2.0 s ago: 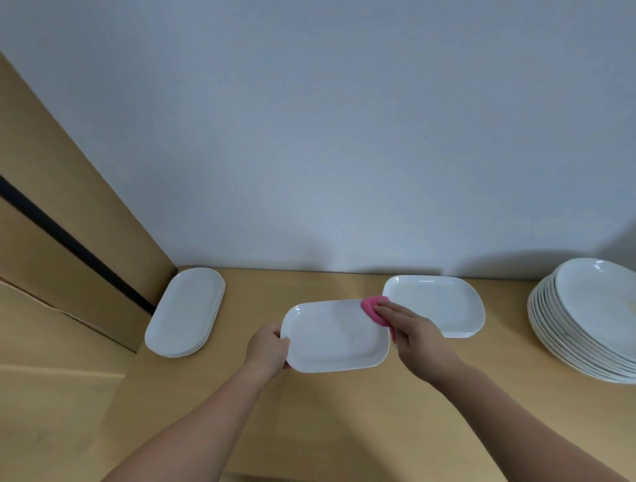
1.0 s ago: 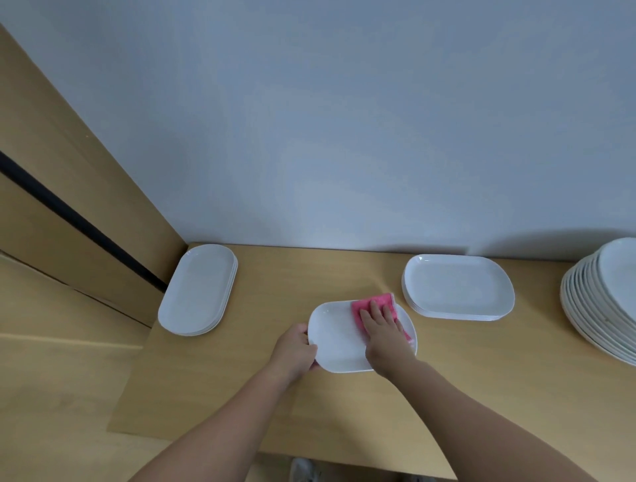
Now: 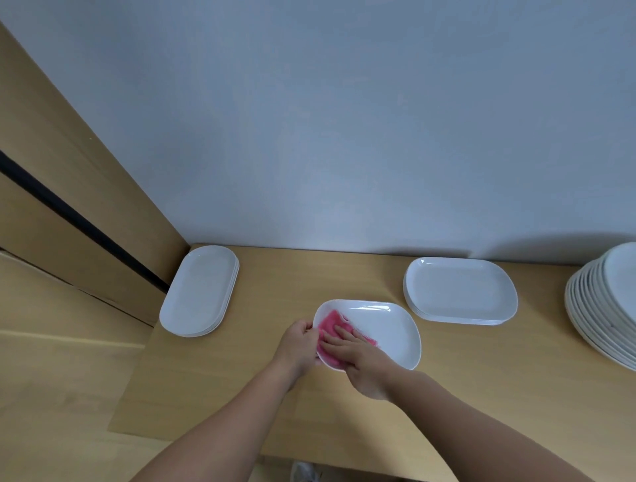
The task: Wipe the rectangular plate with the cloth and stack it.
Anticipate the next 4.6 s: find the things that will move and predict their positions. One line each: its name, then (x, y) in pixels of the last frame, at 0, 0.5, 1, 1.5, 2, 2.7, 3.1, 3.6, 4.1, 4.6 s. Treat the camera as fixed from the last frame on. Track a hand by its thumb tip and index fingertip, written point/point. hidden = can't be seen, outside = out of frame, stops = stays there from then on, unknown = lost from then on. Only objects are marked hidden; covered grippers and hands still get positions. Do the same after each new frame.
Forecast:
pink cloth: (336, 336) (371, 356) (404, 323) (368, 318) (359, 317) (392, 287) (389, 269) (321, 301) (346, 292) (382, 311)
white rectangular plate: (367, 336) (366, 341) (364, 339) (360, 343) (362, 341) (354, 322) (335, 305) (347, 330) (341, 334) (339, 324)
left hand: (315, 334)/(325, 333) (314, 347)/(325, 344) (314, 345)/(333, 336) (309, 353)/(327, 343) (310, 360)/(328, 346) (314, 345)/(318, 341) (304, 318)/(312, 314) (311, 345)/(318, 323) (308, 348)/(309, 330) (313, 340)/(309, 327)
right hand: (344, 355)/(315, 337) (399, 374)/(354, 361) (416, 349)/(386, 321) (373, 345)/(346, 314) (373, 337)/(350, 317) (402, 291)/(380, 271) (401, 279)/(382, 254) (320, 331)/(305, 304) (349, 300)/(333, 284) (376, 330)/(373, 300)

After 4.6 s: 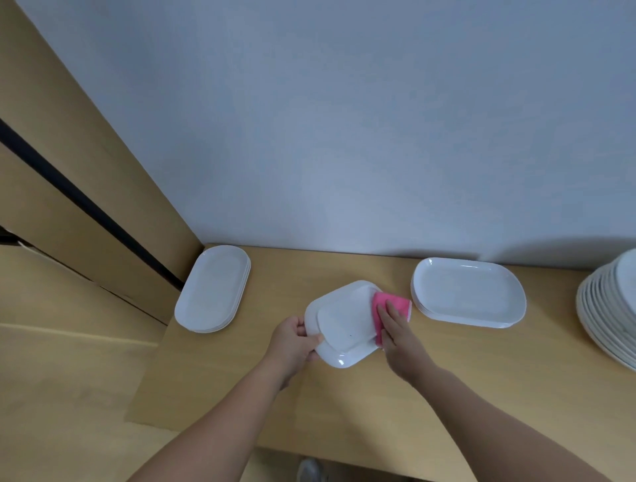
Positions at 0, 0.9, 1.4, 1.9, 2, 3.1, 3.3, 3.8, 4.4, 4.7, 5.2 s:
pink cloth: (390, 312) (338, 306) (357, 334) (394, 307) (390, 301) (303, 278) (298, 284) (293, 291) (368, 295) (472, 314) (539, 319)
white rectangular plate: (347, 323) (361, 312) (356, 313) (348, 312) (348, 312) (214, 280) (214, 288) stops
left hand: (322, 338)/(317, 325) (324, 344)/(338, 316) (320, 323)/(327, 320) (322, 323)/(322, 313) (319, 319)/(320, 309) (179, 308)/(191, 293) (183, 316)/(201, 298) (193, 330)/(212, 310) (280, 310)/(293, 299) (374, 302)/(375, 304) (418, 290)/(412, 299)
right hand: (384, 330)/(381, 301) (344, 345)/(318, 307) (391, 368)/(345, 353) (418, 330)/(387, 310) (411, 320)/(386, 300) (325, 291)/(302, 273) (316, 295)/(296, 279) (311, 306)/(290, 287) (386, 312)/(361, 289) (494, 334)/(465, 300) (566, 345)/(533, 309)

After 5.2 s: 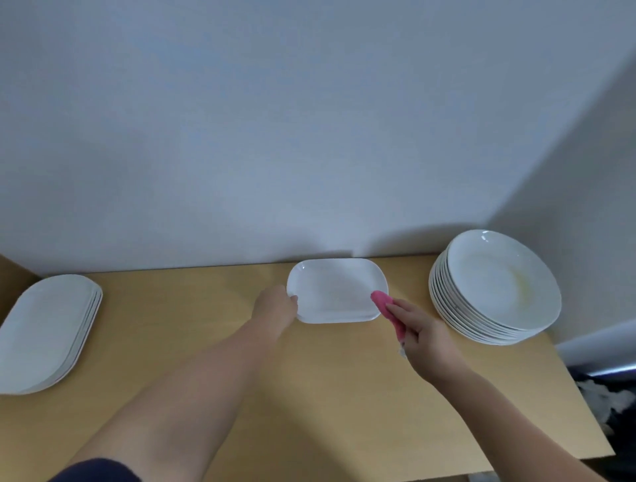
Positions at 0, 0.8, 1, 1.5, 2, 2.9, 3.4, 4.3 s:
pink cloth: (387, 310) (393, 309) (389, 308) (329, 302) (245, 324) (245, 330) (204, 350) (275, 365)
white rectangular plate: (338, 289) (337, 285) (336, 287) (261, 318) (222, 357) (235, 357) (238, 355) (237, 363)
left hand: (290, 296)/(287, 306) (287, 292)/(293, 295) (285, 294)/(293, 283) (202, 337)/(205, 320) (165, 374)/(170, 359) (180, 384)/(194, 363) (177, 353)/(197, 355) (176, 370)/(188, 374)
right hand: (408, 330)/(381, 302) (414, 329)/(389, 301) (410, 326)/(386, 300) (351, 318)/(320, 292) (264, 338)/(236, 318) (236, 351)/(241, 319) (203, 372)/(185, 346) (304, 373)/(260, 374)

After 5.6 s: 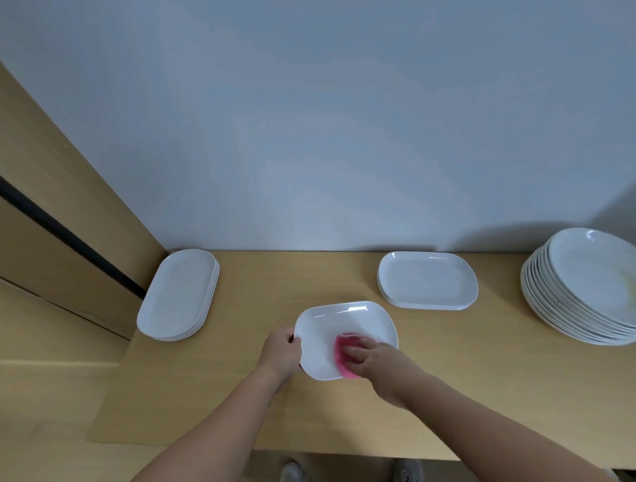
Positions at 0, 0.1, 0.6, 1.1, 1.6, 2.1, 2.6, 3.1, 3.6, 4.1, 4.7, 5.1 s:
pink cloth: (348, 354) (374, 347) (380, 340) (372, 321) (350, 283) (289, 300) (314, 291) (343, 303) (306, 329) (321, 345) (354, 295) (314, 280)
white rectangular plate: (346, 340) (345, 339) (355, 335) (351, 332) (308, 306) (316, 321) (313, 333) (312, 330) (317, 323) (322, 324) (309, 313) (235, 277)
left hand: (293, 347)/(299, 356) (292, 343)/(301, 350) (307, 337)/(315, 324) (305, 348)/(310, 342) (285, 334)/(290, 317) (284, 336)/(288, 308) (283, 348)/(281, 329) (282, 348)/(276, 333) (291, 344)/(283, 329) (292, 341)/(288, 330) (282, 329)/(275, 314) (209, 306)/(205, 294)
right hand: (368, 364)/(335, 354) (393, 355)/(371, 353) (399, 347)/(378, 346) (393, 332)/(361, 326) (385, 311)/(348, 297) (302, 323)/(279, 299) (334, 312)/(305, 285) (353, 325)/(340, 293) (322, 355)/(294, 324) (348, 374)/(316, 361) (378, 307)/(348, 299) (341, 291)/(310, 284)

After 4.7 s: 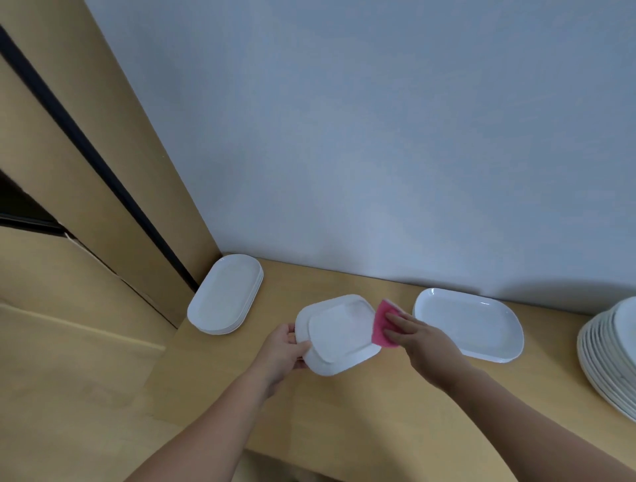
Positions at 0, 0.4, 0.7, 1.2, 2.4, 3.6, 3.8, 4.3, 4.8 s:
pink cloth: (386, 324) (349, 302) (311, 294) (283, 299) (367, 316) (504, 346) (502, 345) (470, 326) (370, 346)
white rectangular plate: (339, 334) (277, 287) (237, 271) (226, 293) stops
white rectangular plate: (469, 324) (469, 324) (469, 324) (469, 324) (469, 324) (466, 323) (467, 319) (431, 324) (366, 354)
left hand: (312, 344)/(307, 328) (251, 309)/(250, 297) (209, 304)/(216, 297) (197, 312)/(211, 302) (294, 320)/(306, 304) (413, 324)/(414, 318) (417, 318)/(414, 310) (382, 321)/(385, 315) (319, 355)/(321, 348)
right hand: (410, 341)/(380, 327) (373, 318)/(345, 306) (333, 310)/(306, 298) (304, 318)/(278, 306) (387, 341)/(364, 322) (529, 373)/(500, 351) (529, 380)/(503, 356) (501, 363)/(473, 338) (392, 362)/(364, 348)

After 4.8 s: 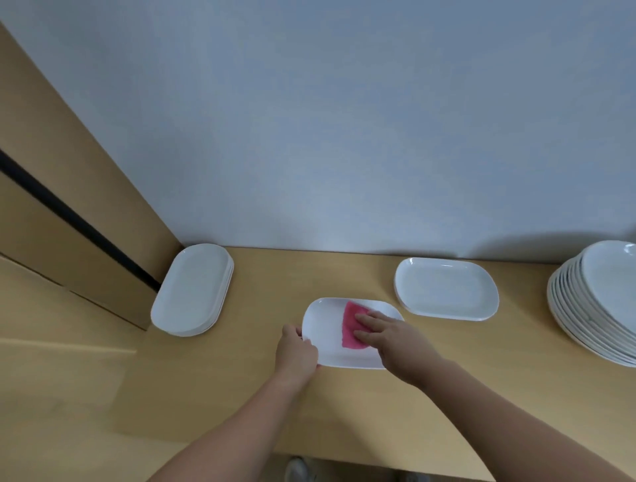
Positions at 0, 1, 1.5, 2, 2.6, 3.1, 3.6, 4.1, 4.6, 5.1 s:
pink cloth: (356, 325) (335, 339) (345, 348) (367, 352) (387, 338) (374, 319) (377, 308) (380, 309) (367, 291) (323, 311)
white rectangular plate: (353, 333) (367, 334) (367, 334) (361, 340) (356, 342) (346, 340) (340, 338) (341, 328) (324, 304) (337, 333)
left hand: (304, 341)/(305, 334) (315, 345)/(324, 330) (321, 342)/(330, 335) (314, 355)/(323, 344) (309, 357)/(323, 345) (302, 359)/(316, 352) (290, 366)/(304, 339) (302, 359)/(307, 342) (303, 329)/(313, 318) (303, 349)/(314, 323)
right hand: (379, 338)/(350, 328) (341, 359)/(315, 332) (361, 367)/(327, 356) (370, 372)/(349, 353) (400, 357)/(370, 335) (390, 333)/(361, 313) (389, 316)/(373, 306) (404, 322)/(374, 305) (389, 307)/(359, 286) (343, 322)/(316, 308)

